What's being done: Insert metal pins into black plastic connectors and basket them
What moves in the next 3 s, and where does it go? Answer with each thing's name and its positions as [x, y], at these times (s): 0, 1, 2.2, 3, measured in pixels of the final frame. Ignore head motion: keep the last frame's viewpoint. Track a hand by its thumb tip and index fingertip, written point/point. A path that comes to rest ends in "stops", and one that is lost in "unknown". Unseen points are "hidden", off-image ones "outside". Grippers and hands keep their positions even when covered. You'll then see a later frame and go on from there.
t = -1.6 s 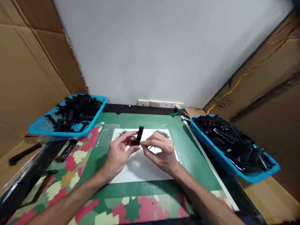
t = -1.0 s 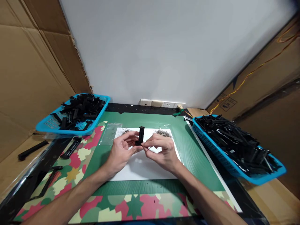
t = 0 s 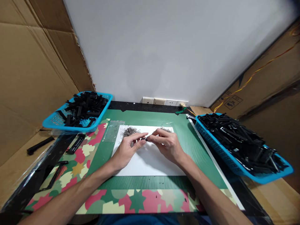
black plastic connector: [143, 138] [149, 144] [143, 146] [144, 147]
left hand: [146, 140]/[149, 134] [144, 148]/[146, 146] [144, 149]/[145, 150] [143, 149]/[144, 151]
right hand: [152, 138]/[146, 140] [154, 134]/[150, 135] [146, 138]/[147, 140] [147, 139]/[147, 145]

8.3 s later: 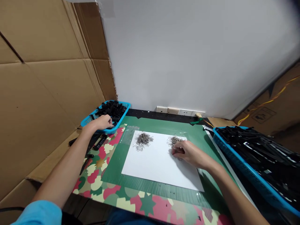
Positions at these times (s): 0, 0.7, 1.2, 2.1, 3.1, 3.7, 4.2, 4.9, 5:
black plastic connector: hidden [151, 128] [161, 145] [158, 149] [154, 144] [153, 144] [155, 150] [159, 156] [159, 156]
left hand: [114, 127]/[110, 126] [153, 129]/[152, 128] [160, 142]/[163, 144] [164, 152]/[164, 153] [159, 142]/[159, 144] [159, 142]/[159, 145] [162, 150]/[162, 147] [164, 160]/[164, 154] [164, 161]/[164, 154]
right hand: [174, 154]/[175, 157] [173, 155]/[173, 155] [173, 152]/[174, 153] [161, 152]/[163, 147] [160, 144]/[160, 146] [160, 145]/[160, 147] [170, 148]/[170, 152] [167, 153]/[167, 156] [167, 153]/[168, 156]

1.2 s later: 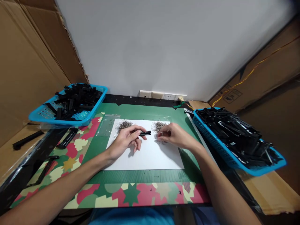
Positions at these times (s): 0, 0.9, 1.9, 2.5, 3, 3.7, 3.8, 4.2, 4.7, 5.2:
black plastic connector: [144, 133] [141, 138] [136, 133] [136, 132] [139, 138] [143, 144] stops
left hand: [143, 131]/[147, 132] [147, 140]/[148, 140] [143, 131]/[143, 132] [142, 131]/[142, 133] [146, 138]/[146, 134] [148, 148]/[148, 141] [148, 148]/[148, 141] [149, 147]/[149, 139] [148, 145]/[148, 141] [147, 144]/[148, 141]
right hand: [157, 138]/[158, 139] [145, 140]/[147, 135] [143, 132]/[143, 134] [144, 133]/[143, 135] [154, 134]/[154, 138] [151, 139]/[152, 142] [151, 139]/[152, 143] [151, 139]/[151, 142] stops

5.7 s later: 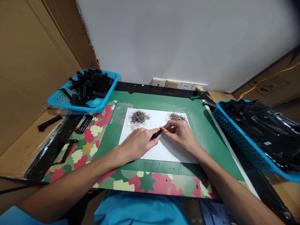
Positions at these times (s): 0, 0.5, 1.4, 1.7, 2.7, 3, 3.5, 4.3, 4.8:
black plastic connector: [156, 134] [157, 133] [159, 134] [159, 134] [169, 151] [168, 150] [168, 149] [157, 127] [152, 119]
left hand: [160, 136]/[161, 136] [159, 137]/[162, 133] [158, 138]/[163, 131] [158, 138]/[163, 130] [163, 163]/[168, 160] [162, 161]/[166, 158] [164, 159]/[168, 156] [157, 134]/[164, 131] [159, 123]/[158, 127]
right hand: [164, 129]/[164, 133] [166, 128]/[164, 132] [165, 120]/[165, 125] [165, 121]/[165, 126] [147, 121]/[147, 122] [150, 122]/[151, 125] [149, 118]/[151, 123] [162, 112]/[165, 116] [159, 119]/[159, 123]

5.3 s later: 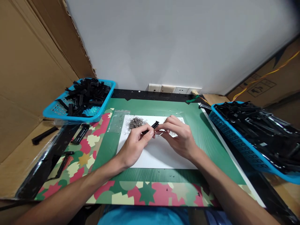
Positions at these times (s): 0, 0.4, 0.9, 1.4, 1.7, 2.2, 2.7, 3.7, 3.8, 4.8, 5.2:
black plastic connector: [151, 128] [149, 120] [153, 123] [154, 125] [155, 125] [158, 129] [156, 130] [154, 137] [154, 137] [158, 127] [153, 121]
thin metal rod tool: [160, 134] [164, 134] [163, 145] [167, 143] [166, 143] [165, 141] [163, 135] [160, 124] [160, 123] hidden hidden
left hand: [156, 130]/[152, 138] [149, 128]/[151, 123] [150, 137]/[147, 131] [150, 138]/[149, 133] [150, 136]/[148, 133] [151, 130]/[151, 132] [151, 135]/[153, 131] [151, 139]/[153, 139] [151, 140]/[153, 140] [150, 131]/[153, 127] [147, 124]/[144, 117]
right hand: [160, 129]/[156, 133] [159, 128]/[158, 131] [159, 133]/[153, 134] [158, 133]/[153, 137] [156, 136]/[154, 135] [162, 131]/[155, 134] [162, 129]/[154, 126] [154, 127]/[156, 133] [154, 127]/[156, 134] [180, 117]/[173, 119] [162, 123]/[161, 120]

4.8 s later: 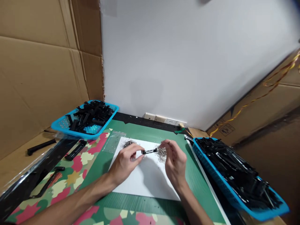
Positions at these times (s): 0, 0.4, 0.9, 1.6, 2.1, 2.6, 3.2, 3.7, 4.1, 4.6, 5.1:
black plastic connector: [150, 151] [146, 145] [282, 191] [263, 188] hidden hidden hidden hidden hidden hidden hidden
black plastic connector: hidden hidden hidden hidden hidden hidden hidden hidden hidden [133, 133] [144, 157]
left hand: [142, 154]/[146, 151] [141, 147]/[139, 141] [140, 148]/[141, 146] [140, 154]/[142, 157] [130, 140]/[134, 142] [100, 123]/[103, 121] [105, 121]/[103, 117] [103, 120]/[103, 120] [102, 114]/[100, 113] [134, 130]/[136, 132] [146, 159]/[143, 155]
right hand: [167, 145]/[162, 146] [153, 148]/[153, 145] [280, 188]/[283, 189] [265, 187]/[263, 187] [190, 152]/[188, 159] [146, 149]/[151, 157] [158, 153]/[164, 161] [160, 162]/[161, 165] [158, 161]/[157, 164] [159, 158]/[156, 160] [162, 166]/[162, 167]

